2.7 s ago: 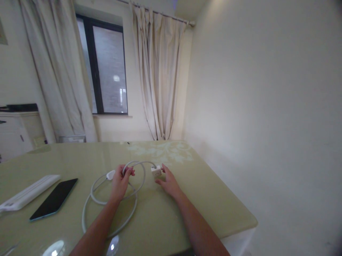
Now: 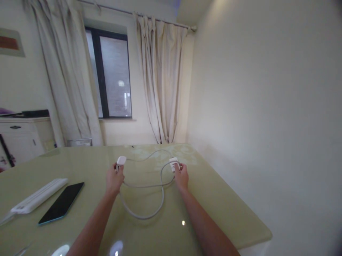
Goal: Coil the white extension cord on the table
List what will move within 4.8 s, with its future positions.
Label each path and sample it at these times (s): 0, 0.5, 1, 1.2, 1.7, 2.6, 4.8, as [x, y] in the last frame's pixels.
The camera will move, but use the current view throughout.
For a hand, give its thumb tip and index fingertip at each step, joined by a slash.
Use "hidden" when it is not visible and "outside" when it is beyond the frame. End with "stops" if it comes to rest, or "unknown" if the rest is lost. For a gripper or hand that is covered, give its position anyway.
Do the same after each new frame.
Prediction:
white extension cord: [150, 183] [155, 171] [158, 168] [164, 169] [166, 172] [165, 176] [182, 170]
left hand: [123, 165]/[122, 165] [141, 147]/[140, 143] [150, 141]/[148, 134] [162, 148]/[163, 139] [158, 154]/[159, 153] [151, 171]/[152, 171] [112, 163]/[118, 163]

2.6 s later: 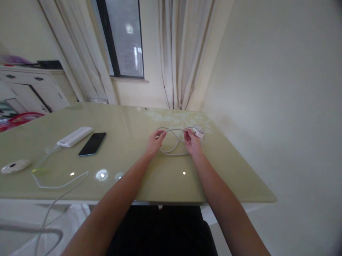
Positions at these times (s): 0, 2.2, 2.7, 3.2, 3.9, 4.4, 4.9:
white extension cord: [177, 139] [195, 137] [185, 135] [183, 131] [172, 121] [166, 121] [166, 124]
left hand: [165, 133]/[165, 133] [128, 120]/[133, 121] [148, 136]/[147, 136] [161, 147]/[167, 143] [180, 101]/[181, 108] [125, 97]/[127, 105] [140, 98]/[146, 102]

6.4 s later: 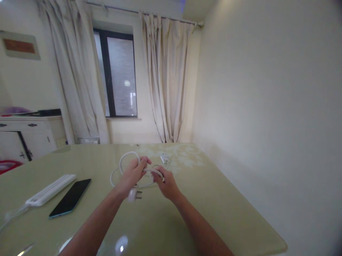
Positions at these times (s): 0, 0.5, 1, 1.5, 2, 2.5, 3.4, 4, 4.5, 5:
white extension cord: [140, 174] [152, 185] [151, 182] [146, 184] [162, 181] [166, 173] [168, 180] [168, 184] [156, 189] [149, 187]
left hand: [150, 156]/[150, 164] [126, 154]/[133, 154] [147, 171]/[147, 168] [157, 169]/[156, 174] [144, 166]/[147, 163] [130, 163]/[131, 161] [125, 157]/[125, 150] [150, 159]/[153, 156] [141, 164]/[145, 156] [116, 147]/[115, 153]
right hand: [153, 174]/[152, 175] [168, 161]/[169, 161] [181, 138]/[183, 143] [152, 168]/[147, 163] [177, 155]/[173, 151] [172, 179]/[164, 177] [189, 151]/[187, 156] [177, 147]/[175, 148] [167, 194]/[161, 191] [176, 195]/[172, 194]

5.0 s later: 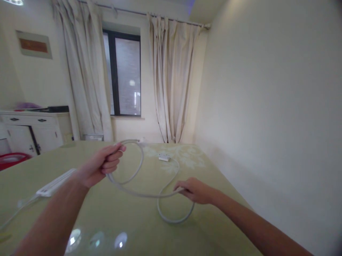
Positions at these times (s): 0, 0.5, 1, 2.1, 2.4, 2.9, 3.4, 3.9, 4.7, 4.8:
white extension cord: [152, 185] [154, 180] [153, 175] [127, 176] [156, 176] [142, 176] [154, 187] [163, 190] [194, 166] [196, 164]
left hand: [122, 145]/[122, 150] [125, 149]/[124, 156] [151, 160]/[156, 159] [114, 154]/[110, 163] [151, 162]/[150, 168] [138, 161]/[139, 159] [161, 171]/[153, 180] [160, 175]/[161, 167] [163, 180]/[164, 181] [162, 179]/[163, 181]
right hand: [177, 194]/[173, 193] [181, 171]/[186, 176] [155, 156]/[154, 159] unknown

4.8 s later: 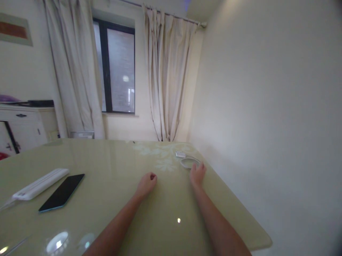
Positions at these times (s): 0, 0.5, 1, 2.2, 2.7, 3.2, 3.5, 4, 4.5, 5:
white extension cord: [190, 162] [190, 164] [190, 164] [191, 163] [183, 171] [172, 182] [170, 182] [155, 179] stops
left hand: [155, 177]/[156, 179] [156, 178]/[155, 184] [158, 179]/[157, 184] [158, 179]/[156, 186] [159, 183]/[159, 185] [154, 180]/[155, 180] [159, 191]/[161, 190] [145, 182]/[149, 182] [149, 171]/[149, 175] [148, 172]/[148, 177]
right hand: [194, 162]/[197, 161] [172, 174]/[171, 176] [174, 173]/[174, 175] [181, 170]/[184, 166] unknown

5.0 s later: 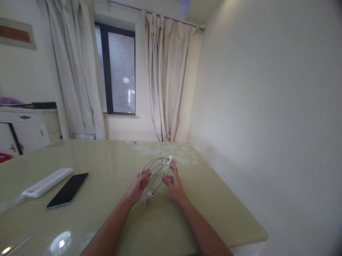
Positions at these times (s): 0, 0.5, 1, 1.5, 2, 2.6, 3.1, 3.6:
white extension cord: [157, 175] [158, 174] [157, 173] [162, 173] [164, 169] [164, 171] [162, 172] [164, 174]
left hand: [149, 170]/[149, 175] [138, 164]/[140, 170] [135, 164]/[135, 171] unknown
right hand: [164, 176]/[174, 161] [183, 167]/[184, 163] [190, 166]/[189, 162] [203, 166]/[200, 162] [213, 169]/[210, 166] [205, 169]/[205, 167] stops

